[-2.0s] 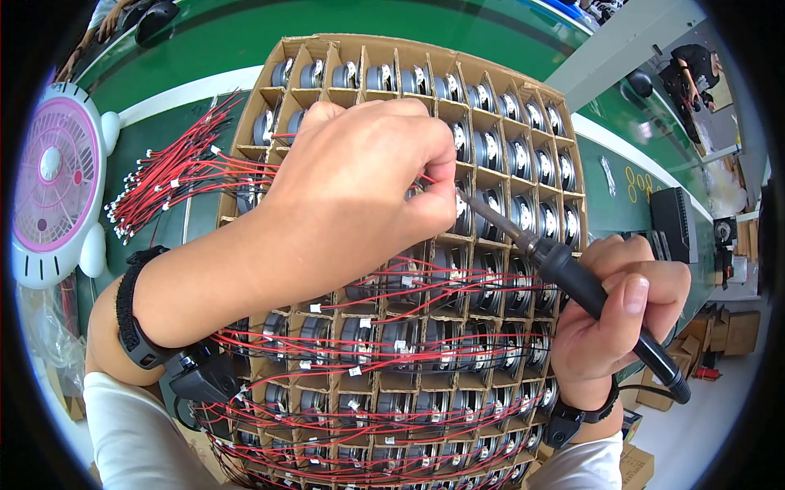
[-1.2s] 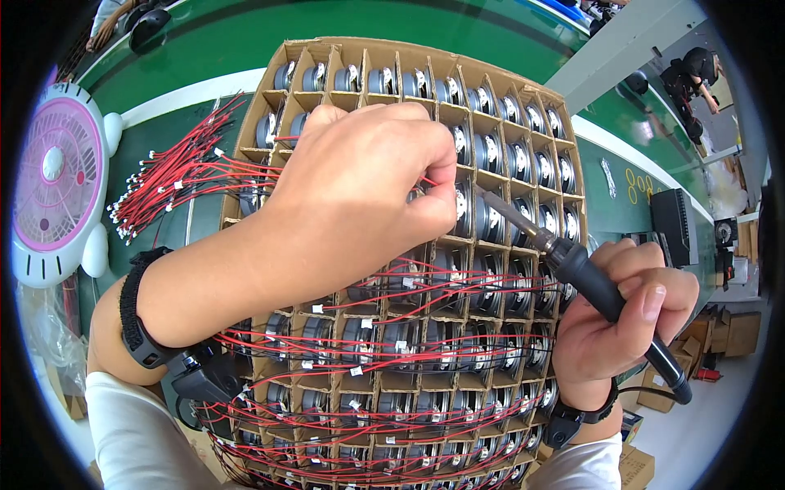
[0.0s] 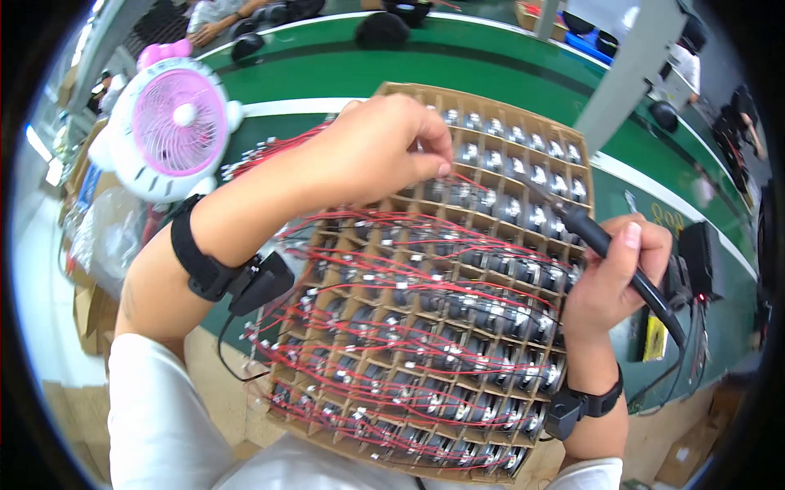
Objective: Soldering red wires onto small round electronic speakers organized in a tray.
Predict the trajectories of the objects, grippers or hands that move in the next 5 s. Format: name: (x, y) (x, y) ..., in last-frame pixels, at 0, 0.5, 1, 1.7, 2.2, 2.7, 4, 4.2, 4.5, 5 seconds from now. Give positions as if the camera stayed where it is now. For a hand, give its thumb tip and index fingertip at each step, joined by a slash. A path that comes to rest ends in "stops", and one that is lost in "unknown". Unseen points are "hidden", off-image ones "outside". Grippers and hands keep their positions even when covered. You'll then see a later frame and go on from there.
black soldering iron: (591, 234) (589, 232) (600, 234) (617, 218) (613, 237) (607, 261) (574, 264) (575, 264) (576, 264) (586, 265)
red and black wire lead: (423, 156) (395, 168) (395, 168) hidden hidden hidden hidden hidden hidden hidden
red and black wire lead: hidden hidden (247, 181) (454, 144) (465, 132) (493, 201) stops
left hand: (436, 164)/(433, 157) (284, 182)/(271, 186) (243, 178)/(246, 177) (482, 127)/(475, 133) (483, 139)/(477, 132) (493, 203)/(491, 195) stops
right hand: (627, 228)/(624, 240) (623, 224)/(615, 233) (636, 228)/(625, 235) (650, 208)/(636, 215) (660, 229)/(641, 241) (657, 248)/(640, 262) (618, 266)/(611, 275) (614, 264)/(608, 275) (617, 265)/(607, 276) (637, 267)/(622, 276)

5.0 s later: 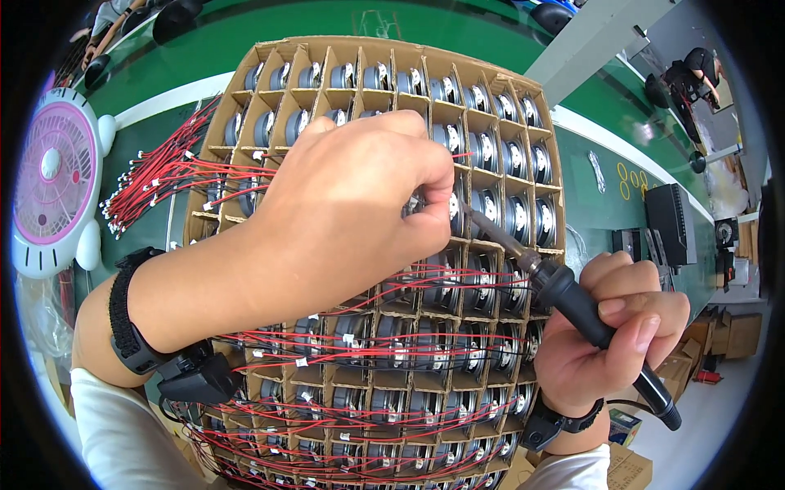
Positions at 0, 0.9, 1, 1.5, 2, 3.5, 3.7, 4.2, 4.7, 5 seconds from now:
black soldering iron: (573, 301) (582, 278) (580, 278) (572, 280) (564, 277) (561, 281) (560, 283) (575, 286) (588, 270) (600, 256)
red and black wire lead: (415, 196) (421, 176) (420, 177) (412, 178) (421, 184) (411, 180) (411, 180) (410, 180) (409, 179) (404, 176)
left hand: (419, 204)/(419, 195) (428, 181)/(418, 170) (425, 182)/(415, 173) (420, 184)/(410, 176) stops
right hand: (651, 322)/(621, 316) (664, 289)/(630, 289) (664, 289)/(630, 290) (653, 282)/(622, 290) (639, 274)/(612, 287) (627, 278)/(608, 288) (626, 280)/(607, 290) (642, 284)/(618, 289) (659, 284)/(628, 277) (665, 288)/(639, 259)

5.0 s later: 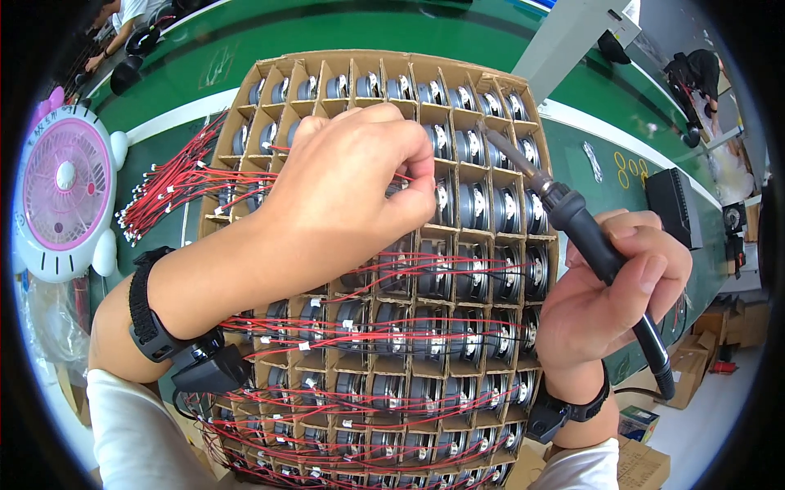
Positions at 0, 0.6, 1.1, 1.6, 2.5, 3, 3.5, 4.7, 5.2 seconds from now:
black soldering iron: (585, 235) (594, 221) (594, 214) (586, 217) (642, 160) (617, 251) (602, 280) (579, 267) (577, 266)
red and black wire lead: (402, 178) (332, 146) (332, 146) hidden hidden hidden hidden hidden hidden
red and black wire lead: hidden hidden hidden (112, 216) (195, 114) (384, 155) (430, 188) (444, 181) (447, 181)
left hand: (412, 180)/(401, 175) (230, 94)/(237, 89) (167, 221)/(161, 220) (107, 219)/(111, 215) (194, 158)/(220, 76) (417, 173)/(400, 168) (443, 191)/(437, 182) (454, 186)/(444, 178) (454, 187)/(444, 179)
right hand: (655, 261)/(628, 235) (659, 244)/(639, 228) (647, 227)/(623, 213) (630, 223)/(613, 215) (672, 170)/(656, 157) (664, 265)/(638, 242) (649, 292)/(638, 267) (609, 274)/(615, 259) (605, 275)/(612, 260)

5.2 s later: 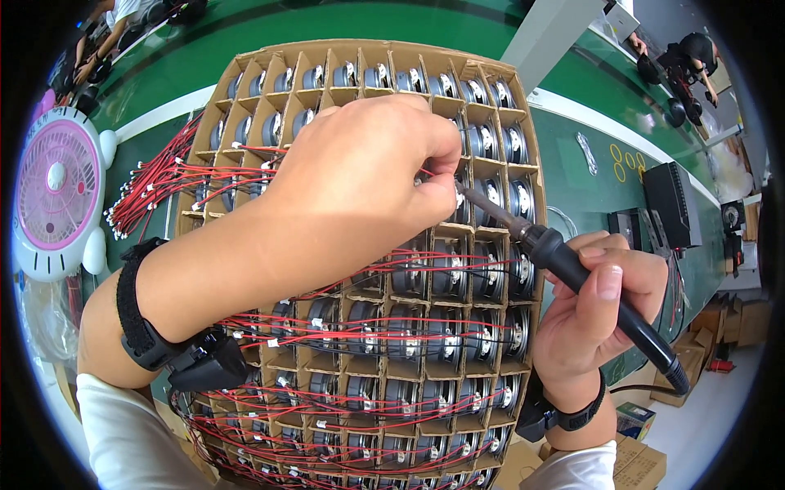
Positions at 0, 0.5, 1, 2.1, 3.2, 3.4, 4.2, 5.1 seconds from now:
black soldering iron: (565, 265) (580, 267) (583, 264) (581, 279) (570, 284) (594, 281) (617, 239) (633, 228)
red and black wire lead: (426, 173) (424, 172) (422, 171) (420, 188) (420, 191) (419, 189) (390, 169) hidden
left hand: (433, 179)/(423, 170) (432, 178)/(422, 170) (430, 176)/(422, 164) (433, 189)/(424, 180) (426, 190)/(423, 179) (425, 191)/(421, 179) (408, 165)/(405, 154) (122, 252)/(119, 253)
right hand: (596, 275)/(604, 259) (623, 277)/(612, 261) (621, 276)/(620, 258) (627, 282)/(615, 275) (615, 297)/(608, 279) (639, 301)/(626, 278) (656, 272)/(648, 236) (668, 259)/(654, 224)

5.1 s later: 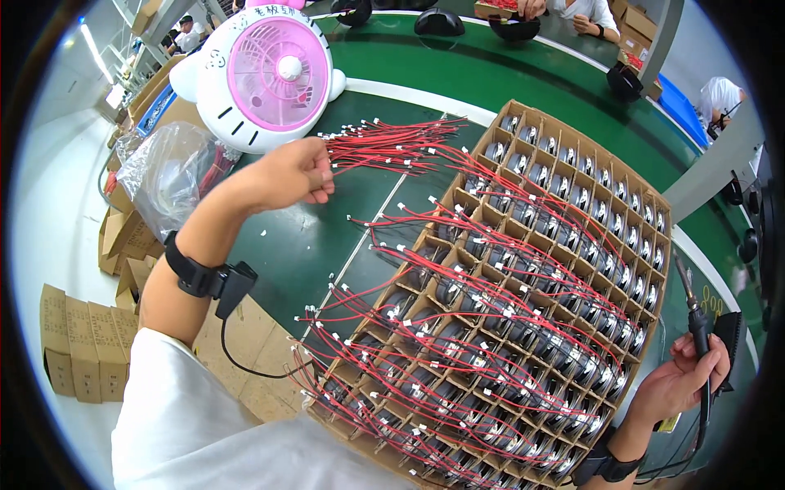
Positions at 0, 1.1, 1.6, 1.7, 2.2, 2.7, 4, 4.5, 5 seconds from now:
black soldering iron: (700, 334) (693, 350) (685, 353) (685, 352) (679, 351) (673, 352) (687, 348) stops
red and black wire lead: (341, 169) (625, 263) (623, 267) (623, 266) (627, 271) (622, 269) (624, 270) (635, 257) (622, 256)
left hand: (327, 175)/(323, 174) (629, 274)/(626, 264) (626, 277)/(625, 267) (626, 277)/(624, 267) (629, 275)/(626, 267) (624, 275)/(621, 266) (628, 272)/(627, 263) (635, 262)/(633, 255) (632, 268)/(629, 263)
right hand: (713, 360)/(712, 336) (716, 354)/(708, 352) (708, 352)/(701, 355) (707, 353)/(701, 354) (699, 355)/(698, 352) (691, 359)/(692, 356) (709, 355)/(704, 351) (713, 354)/(703, 348) (709, 351)/(699, 346)

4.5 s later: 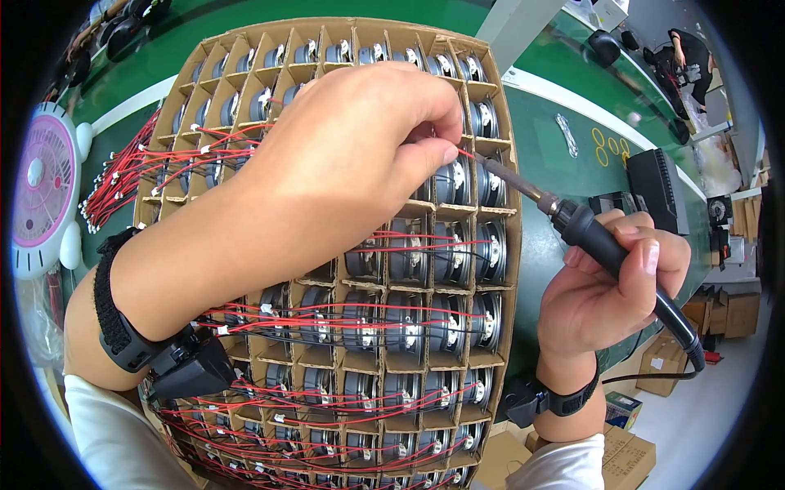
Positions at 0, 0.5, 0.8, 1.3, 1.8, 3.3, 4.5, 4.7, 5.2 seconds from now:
black soldering iron: (599, 244) (592, 243) (581, 244) (578, 244) (579, 246) (597, 238) (591, 262) stops
red and black wire lead: (433, 135) (409, 144) (420, 146) (425, 148) (425, 148) (421, 151) (419, 166) stops
left hand: (437, 142)/(429, 134) (437, 154)/(430, 148) (431, 154)/(415, 149) (424, 156)/(410, 148) (426, 157)/(409, 150) (429, 157)/(414, 150) (433, 174)/(422, 164) stops
right hand: (658, 248)/(632, 238) (649, 247)/(624, 237) (638, 245)/(616, 237) (614, 246)/(617, 237) (618, 246)/(617, 239) (653, 246)/(627, 232) (646, 257)/(624, 252) (637, 256)/(616, 252) (628, 263)/(621, 254)

